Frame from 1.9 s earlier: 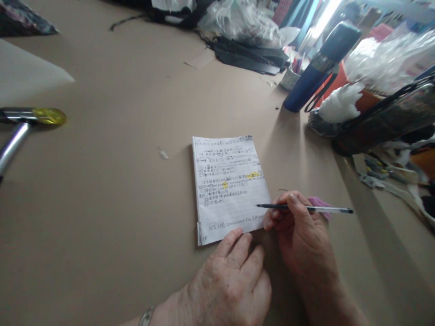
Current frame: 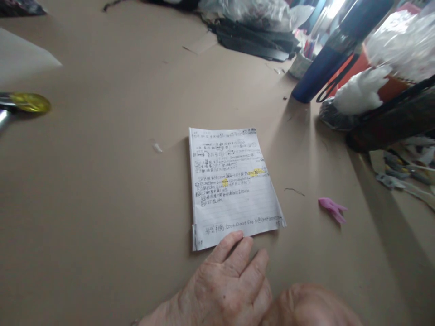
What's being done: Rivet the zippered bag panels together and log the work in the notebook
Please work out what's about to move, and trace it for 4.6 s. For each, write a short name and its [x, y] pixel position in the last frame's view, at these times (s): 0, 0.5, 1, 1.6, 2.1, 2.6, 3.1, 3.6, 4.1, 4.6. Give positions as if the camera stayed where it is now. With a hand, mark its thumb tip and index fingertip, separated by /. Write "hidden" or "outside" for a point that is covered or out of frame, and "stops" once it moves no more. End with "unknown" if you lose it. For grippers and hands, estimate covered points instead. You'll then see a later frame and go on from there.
black and clear pen: hidden [335, 256] [335, 237] [333, 210] [332, 215] [337, 213] [351, 224] [335, 222] [334, 218] [331, 216]
left hand: [265, 291]/[262, 285] [271, 296]/[271, 283] [274, 305]/[268, 293] [267, 299]/[265, 282] [260, 286]/[262, 274] [263, 288]/[265, 272] [261, 286]/[263, 273] stops

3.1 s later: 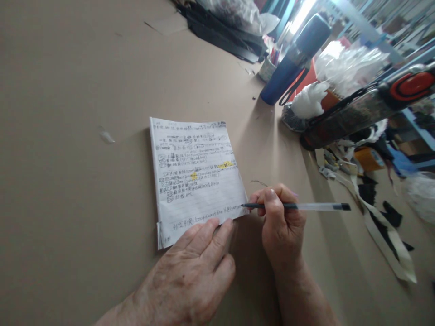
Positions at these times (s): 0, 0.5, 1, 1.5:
black and clear pen: [296, 206] [286, 206] [285, 203] [283, 202]
right hand: [268, 191]/[260, 210] [258, 195]/[252, 213] [260, 191]/[255, 210] [259, 190]/[255, 210]

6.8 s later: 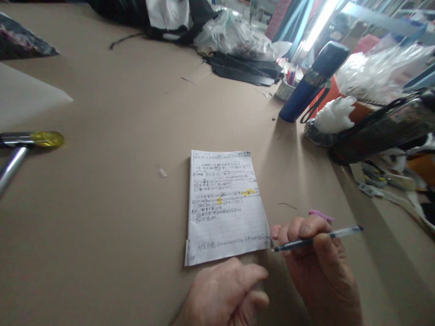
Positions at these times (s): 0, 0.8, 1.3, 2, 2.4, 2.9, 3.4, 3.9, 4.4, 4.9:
black and clear pen: [318, 238] [308, 250] [308, 250] [311, 246] [322, 233] [313, 246] [319, 239] [310, 245] [304, 243] [293, 247]
left hand: [267, 303]/[268, 279] [255, 283]/[262, 276] [254, 282]/[262, 275] [255, 281]/[262, 276] [260, 288]/[265, 279] [261, 288]/[267, 280] [250, 265]/[257, 261] [253, 272]/[262, 268] [256, 272]/[264, 273] [253, 273]/[264, 275]
right hand: [326, 233]/[311, 242] [297, 250]/[289, 266] [292, 250]/[286, 268] [298, 241]/[294, 261] [311, 224]/[300, 221] [285, 236]/[284, 228] [312, 236]/[297, 249] [290, 245]/[280, 255] [282, 250]/[276, 261] [265, 265]/[261, 270]

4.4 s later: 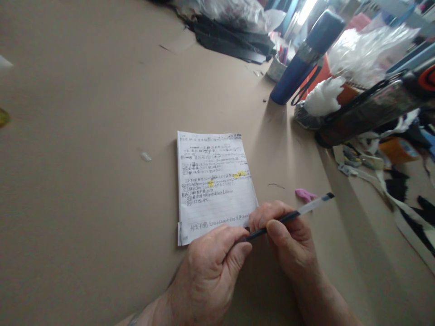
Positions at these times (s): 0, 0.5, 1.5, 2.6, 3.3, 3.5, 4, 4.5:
black and clear pen: [291, 216] [281, 221] [279, 216] [276, 209] [263, 206] [256, 202] [242, 204] [241, 203]
left hand: [247, 245]/[254, 245] [245, 246]/[255, 247] [246, 249]/[260, 240] [256, 269]/[262, 241] [258, 269]/[266, 247] [258, 270]/[265, 240] [255, 260]/[258, 241] [250, 253]/[254, 239]
right hand: [271, 224]/[265, 234] [255, 238]/[251, 243] [258, 229]/[254, 232] [280, 196]/[274, 198] [261, 198]/[258, 183] [257, 200]/[254, 179] [251, 204]/[246, 187] [251, 208]/[246, 196]

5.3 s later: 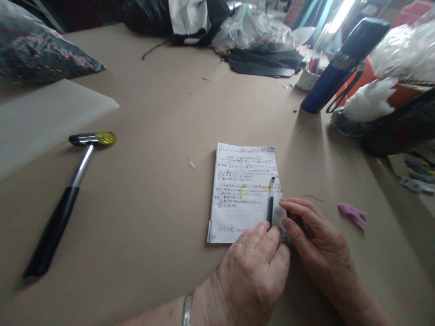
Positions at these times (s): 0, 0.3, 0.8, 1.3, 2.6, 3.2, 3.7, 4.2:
pink plastic clip: [353, 215] [353, 215] [353, 215] [353, 215] [360, 215] [359, 216] [353, 214] [362, 215]
left hand: [286, 261]/[289, 245] [284, 260]/[288, 243] [281, 256]/[285, 246] [284, 260]/[286, 247] [269, 246]/[283, 234] [269, 251]/[284, 237] [273, 240]/[278, 226] [273, 241]/[278, 229]
right hand: [286, 220]/[279, 208] [286, 222]/[279, 210] [281, 225]/[274, 212] [281, 227]/[273, 215] [357, 228]/[368, 209] [361, 226]/[368, 214] [358, 227]/[360, 218] [364, 230]/[369, 218]

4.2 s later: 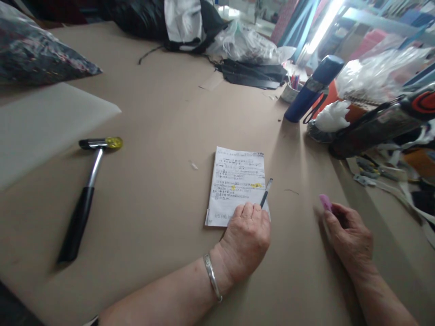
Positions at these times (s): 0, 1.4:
pink plastic clip: [326, 203] [273, 205]
right hand: [326, 213]/[331, 205] [283, 200]/[278, 203]

